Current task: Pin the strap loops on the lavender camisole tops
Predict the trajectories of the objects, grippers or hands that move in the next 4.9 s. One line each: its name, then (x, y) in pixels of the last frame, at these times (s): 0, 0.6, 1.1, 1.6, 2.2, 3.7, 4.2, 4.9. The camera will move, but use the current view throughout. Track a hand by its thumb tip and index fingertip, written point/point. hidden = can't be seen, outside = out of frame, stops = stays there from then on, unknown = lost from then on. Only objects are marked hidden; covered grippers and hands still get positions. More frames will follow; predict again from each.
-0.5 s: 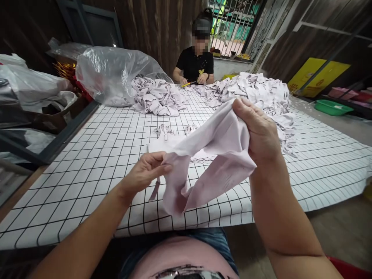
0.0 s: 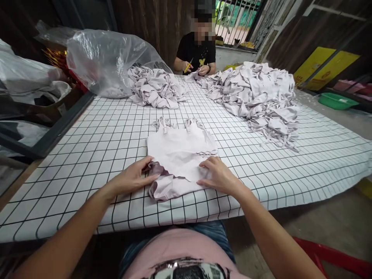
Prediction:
lavender camisole top: (177, 178) (172, 180) (169, 181) (169, 185) (152, 165) (175, 169) (178, 156) (174, 185)
left hand: (161, 175)/(160, 169) (164, 164)/(164, 162) (163, 184)/(166, 187) (169, 179)/(173, 167) (118, 164)/(118, 147) (146, 155)/(151, 154) (126, 156)/(124, 154) (164, 174)/(164, 173)
right hand: (199, 181)/(200, 168) (178, 190)/(186, 175) (173, 181)/(176, 173) (178, 175)/(179, 176) (219, 152)/(216, 151) (189, 148)/(181, 142) (226, 142)/(223, 138) (199, 161)/(210, 166)

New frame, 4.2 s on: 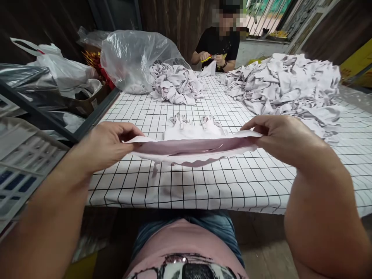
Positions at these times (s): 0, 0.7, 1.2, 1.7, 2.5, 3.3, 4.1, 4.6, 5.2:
lavender camisole top: (195, 150) (187, 179) (173, 180) (176, 177) (183, 169) (193, 140) (203, 148) (202, 149) (190, 165)
left hand: (147, 146)/(144, 144) (179, 167)/(178, 166) unknown
right hand: (247, 139)/(243, 135) (214, 158)/(226, 164) (235, 140)/(244, 147) (221, 148)/(221, 144) (207, 153)/(208, 157) (262, 124)/(258, 126) (273, 129)/(273, 131) (262, 130)/(260, 131) (212, 147)/(218, 144)

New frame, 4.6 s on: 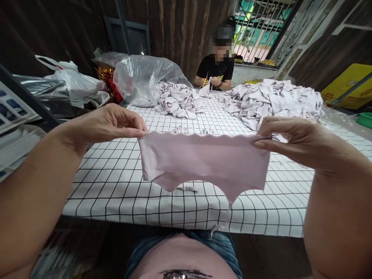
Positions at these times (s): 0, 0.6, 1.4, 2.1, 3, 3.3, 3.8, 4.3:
lavender camisole top: (205, 161) (192, 176) (178, 144) (195, 66) (197, 145) (200, 149) (198, 145) (197, 151)
left hand: (144, 136)/(141, 139) (183, 155)/(177, 154) unknown
right hand: (255, 146)/(254, 147) (212, 159)/(218, 156) (212, 154)/(202, 150) (228, 68)/(228, 71) (223, 156)/(219, 149) (219, 155)/(216, 145) (214, 140)/(212, 138) (179, 131)/(184, 130)

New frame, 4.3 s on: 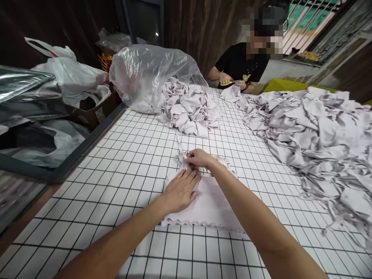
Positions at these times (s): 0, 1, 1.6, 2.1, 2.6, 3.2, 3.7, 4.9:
left hand: (201, 192)/(202, 174) (201, 191)/(204, 173) (198, 189)/(204, 173) (199, 181)/(202, 174) (190, 172)/(190, 175) (190, 186)/(186, 182) (191, 184)/(187, 183) (191, 184)/(186, 187)
right hand: (184, 162)/(191, 162) (212, 190)/(206, 187) (219, 230)/(220, 234) (204, 169)/(205, 173) (199, 165)/(198, 160) (193, 176)/(195, 179) (192, 178)/(194, 182) (192, 181)/(193, 183)

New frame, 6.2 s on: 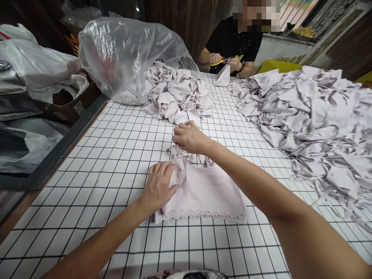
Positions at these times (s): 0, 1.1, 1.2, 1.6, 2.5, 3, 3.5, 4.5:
left hand: (178, 182)/(181, 171) (183, 206)/(190, 186) (189, 196)/(193, 177) (192, 194)/(198, 173) (227, 188)/(226, 170) (227, 189)/(227, 170) (225, 182)/(227, 172) (238, 162)/(232, 167)
right hand: (178, 142)/(179, 144) (175, 145)/(183, 144) (174, 145)/(182, 145) (199, 144)/(203, 141) (225, 147)/(225, 150) (220, 148)/(227, 152) (257, 185)/(244, 181) (233, 165)/(232, 162)

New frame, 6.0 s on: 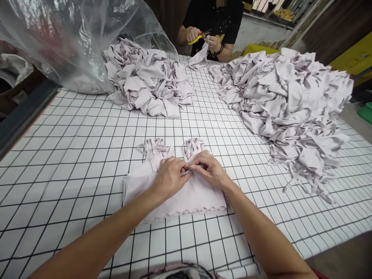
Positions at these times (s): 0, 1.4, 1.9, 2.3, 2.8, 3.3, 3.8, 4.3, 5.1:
lavender camisole top: (176, 192) (177, 193) (177, 193) (177, 194) (177, 194) (176, 189) (176, 189) (173, 184) (173, 184)
left hand: (190, 173)/(186, 174) (190, 174)/(187, 178) (188, 174)/(185, 179) (189, 173)/(186, 178) (191, 173)/(188, 178) (200, 185)/(207, 179) (206, 199)/(214, 179) (180, 190)/(189, 181) (169, 193)/(187, 181)
right hand: (192, 167)/(192, 169) (193, 172)/(194, 173) (191, 171)/(191, 173) (191, 171)/(192, 173) (195, 168)/(195, 173) (197, 132)/(196, 134) (191, 137)/(196, 136) (198, 183)/(199, 165) (275, 163)/(271, 161)

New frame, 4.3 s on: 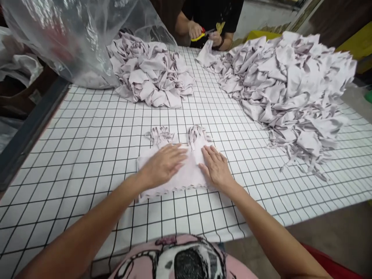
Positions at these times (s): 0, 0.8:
left hand: (185, 168)/(192, 162) (176, 172)/(190, 159)
right hand: (201, 165)/(201, 149) (272, 146)/(269, 145)

